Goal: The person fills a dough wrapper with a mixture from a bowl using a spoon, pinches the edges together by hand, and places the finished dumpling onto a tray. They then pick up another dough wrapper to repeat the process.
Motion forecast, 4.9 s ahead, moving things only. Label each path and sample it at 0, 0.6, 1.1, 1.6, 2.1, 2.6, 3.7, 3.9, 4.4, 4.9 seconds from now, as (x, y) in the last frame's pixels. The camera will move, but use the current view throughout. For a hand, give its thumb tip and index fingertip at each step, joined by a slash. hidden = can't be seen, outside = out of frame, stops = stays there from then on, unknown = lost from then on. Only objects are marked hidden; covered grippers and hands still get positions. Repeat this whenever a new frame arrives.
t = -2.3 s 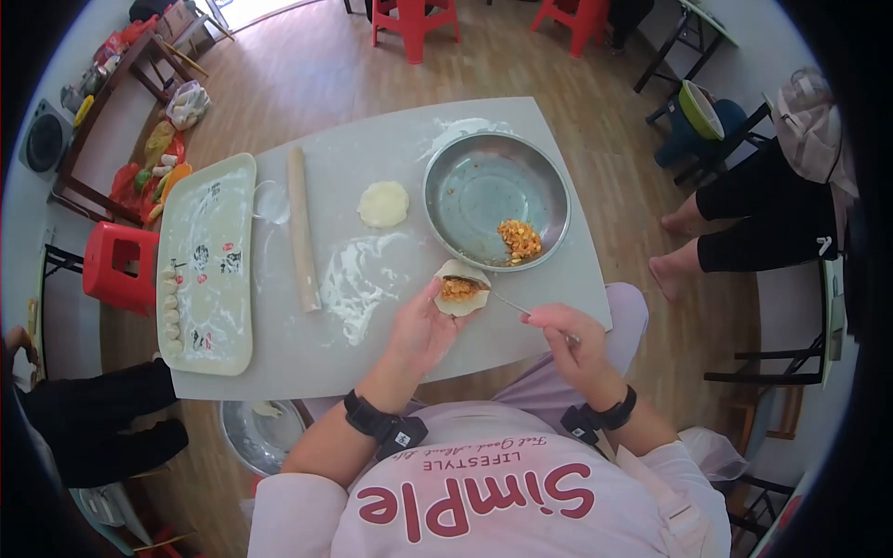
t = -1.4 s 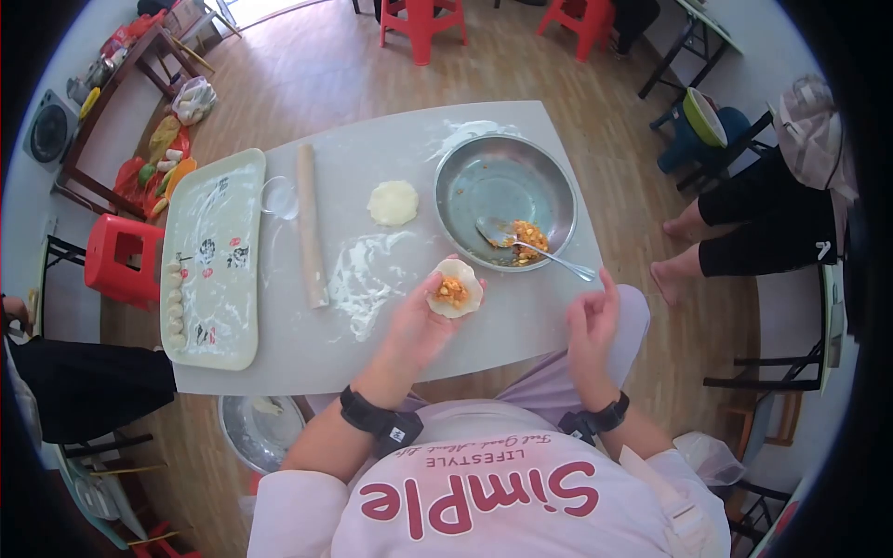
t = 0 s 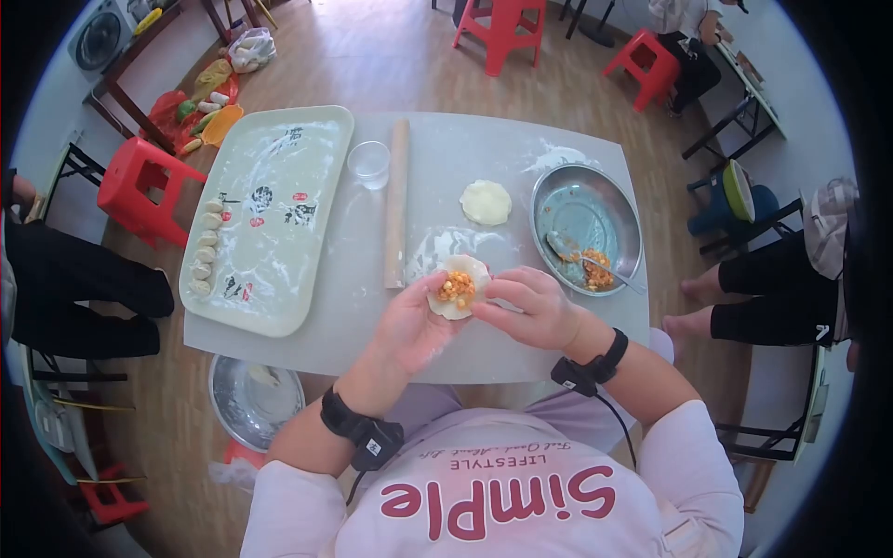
dumpling wrapper with orange filling: (458, 287) (452, 275) (440, 278) (415, 267) (363, 259) (367, 261) (374, 259) (366, 258) (388, 261) (371, 252)
left hand: (439, 273)/(472, 264) (432, 256)/(457, 240) (421, 259)/(445, 243) (392, 249)/(418, 227) (332, 241)/(360, 221) (322, 241)/(364, 221) (325, 241)/(368, 221) (319, 240)/(362, 220) (338, 236)/(389, 219) (320, 234)/(361, 212)
right hand: (493, 314)/(480, 308) (486, 294)/(474, 288) (481, 293)/(454, 284) (475, 277)/(440, 257) (407, 187)/(385, 159) (400, 220)/(366, 187) (395, 175)/(372, 163) (394, 178)/(371, 165) (420, 237)/(386, 232) (422, 182)/(392, 165)

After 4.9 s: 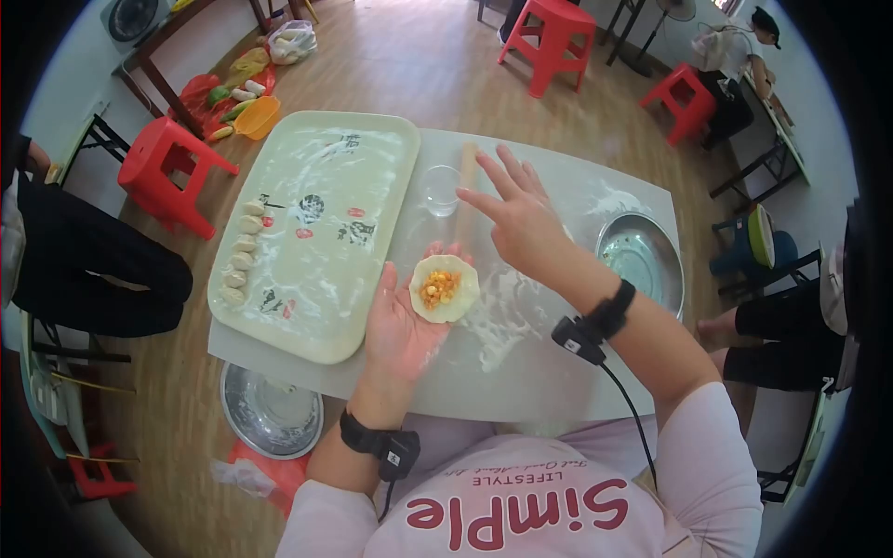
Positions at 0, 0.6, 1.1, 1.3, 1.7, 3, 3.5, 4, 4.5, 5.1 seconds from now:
dumpling wrapper with orange filling: (444, 289) (437, 288) (460, 292) (467, 295) (479, 303) (462, 316) (460, 284) (592, 320) (593, 372) (574, 372)
left hand: (389, 263)/(437, 245) (384, 266)/(429, 248) (405, 267)/(454, 247) (413, 270)/(464, 250) (428, 276)/(477, 260) (418, 281)/(462, 271) (416, 255)/(457, 240) (569, 279)/(604, 279) (593, 337)/(611, 348) (574, 348)/(586, 350)
right hand: (500, 220)/(471, 198) (509, 257)/(452, 252) (524, 339)/(484, 325) (520, 347)/(481, 330) (532, 349)/(503, 327) (474, 225)/(453, 193) (523, 325)/(500, 288) (610, 374)/(617, 350) (623, 409)/(628, 399) (626, 388)/(631, 376)

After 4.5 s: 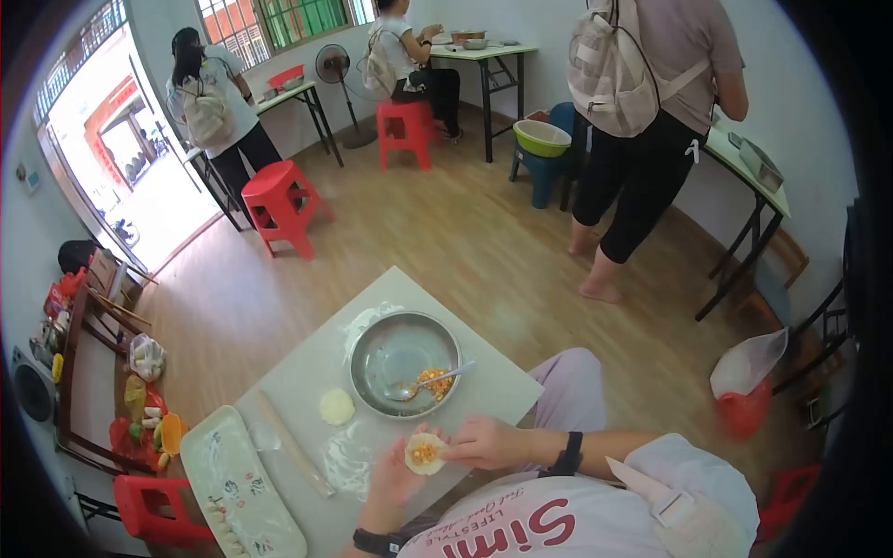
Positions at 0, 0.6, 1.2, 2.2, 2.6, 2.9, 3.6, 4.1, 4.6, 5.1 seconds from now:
dumpling wrapper with orange filling: (426, 453) (422, 461) (422, 461) (400, 458) (390, 464) (388, 464) (390, 474) (394, 474) (401, 441) (409, 443)
left hand: (399, 439)/(425, 428) (401, 452)/(419, 440) (402, 454)/(417, 440) (381, 450)/(397, 434) (369, 455)/(387, 437) (368, 454)/(389, 437) (385, 465)/(402, 446) (383, 454)/(402, 436) (410, 450)/(399, 427) (400, 445)/(403, 435)
right hand: (459, 461)/(447, 458) (460, 440)/(456, 430) (460, 444)/(454, 435) (432, 468)/(415, 467) (422, 464)/(404, 467) (416, 469)/(408, 469) (394, 465)/(389, 458) (400, 459)/(396, 456) (414, 434)/(416, 429) (414, 445)/(411, 434)

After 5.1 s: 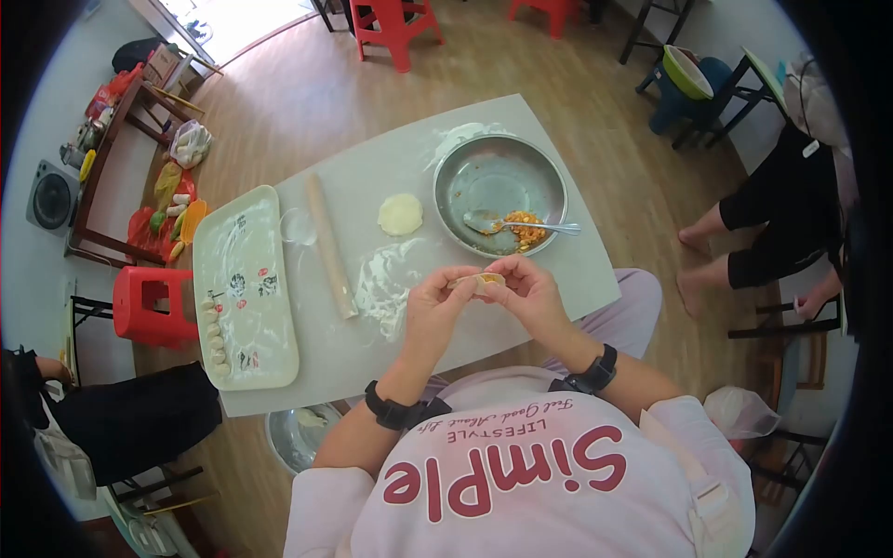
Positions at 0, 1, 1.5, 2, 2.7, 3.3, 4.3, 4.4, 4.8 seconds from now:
dumpling wrapper with orange filling: (483, 283) (478, 283) (469, 291) (469, 288) (471, 277) (469, 282) (461, 287) stops
left hand: (473, 281)/(478, 271) (468, 287)/(469, 263) (462, 282)/(475, 247) (470, 298)/(460, 249) (474, 288)/(473, 269) (477, 293)/(472, 270) (471, 297)/(465, 277) stops
right hand: (489, 288)/(488, 274) (480, 283)/(471, 270) (484, 287)/(467, 283) (479, 287)/(468, 275) (485, 275)/(484, 270) (493, 272)/(487, 255) (492, 294)/(486, 283) (490, 287)/(488, 278) (480, 285)/(480, 278)

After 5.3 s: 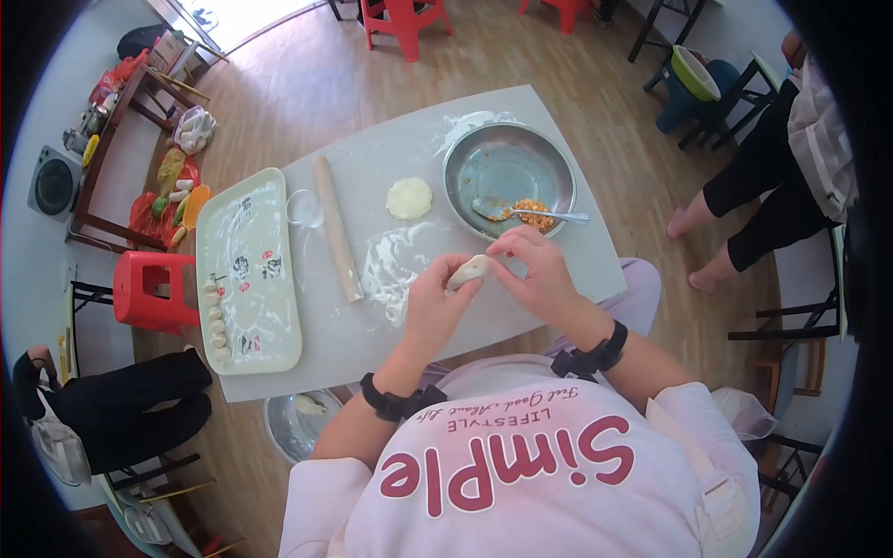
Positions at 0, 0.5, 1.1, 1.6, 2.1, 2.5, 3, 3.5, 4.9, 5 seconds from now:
dumpling wrapper with orange filling: (469, 271) (464, 276) (470, 270) (468, 273) (463, 269) (473, 272) (520, 261) (482, 271) (453, 284) (454, 282)
left hand: (476, 282)/(468, 262) (472, 278)/(471, 265) (466, 272)/(469, 261) (468, 272)/(469, 265) (467, 266)/(466, 258) (473, 278)/(474, 267) (513, 261)/(510, 253) (485, 274)/(484, 264) (455, 289)/(449, 276) (453, 286)/(449, 273)
right hand: (496, 264)/(497, 252) (482, 272)/(484, 267) (484, 271)/(481, 264) (481, 269)/(479, 261) (486, 276)/(488, 268) (494, 271)/(496, 261) (538, 265)/(538, 260) (499, 268)/(502, 259) (475, 279)/(475, 269) (475, 279)/(476, 271)

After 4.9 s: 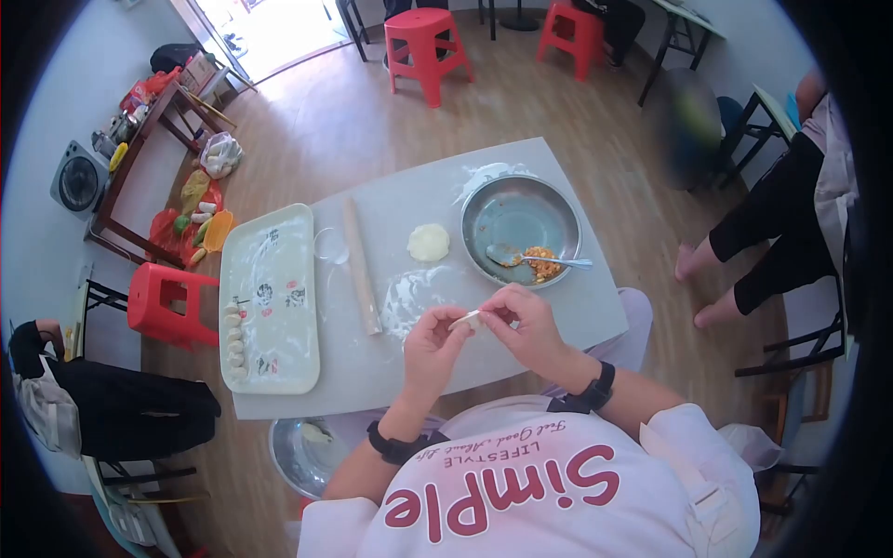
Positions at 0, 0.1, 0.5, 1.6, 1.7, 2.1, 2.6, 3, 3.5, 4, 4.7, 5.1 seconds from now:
dumpling wrapper with orange filling: (466, 321) (467, 319) (473, 313) (471, 320) (472, 320) (464, 316) (445, 308) (437, 324) (432, 327) (431, 325) (444, 332) hidden
left hand: (467, 326)/(463, 314) (466, 323)/(462, 312) (462, 318)/(461, 310) (458, 322)/(456, 313) (458, 322)/(456, 313) (456, 326)/(454, 315) (445, 316)/(437, 299) (436, 326)/(431, 315) (441, 333)/(429, 318) (440, 321)/(434, 313) (453, 329)/(450, 322) (454, 329)/(452, 326)
right hand: (486, 317)/(486, 308) (486, 317)/(487, 310) (479, 323)/(481, 316) (476, 324)/(472, 313) (474, 323)/(470, 311) (471, 321)/(468, 312) (476, 327)/(438, 297) (469, 324)/(437, 298) (463, 326)/(433, 298) (459, 335)/(423, 311) (458, 328)/(438, 327) (456, 328)/(437, 330)

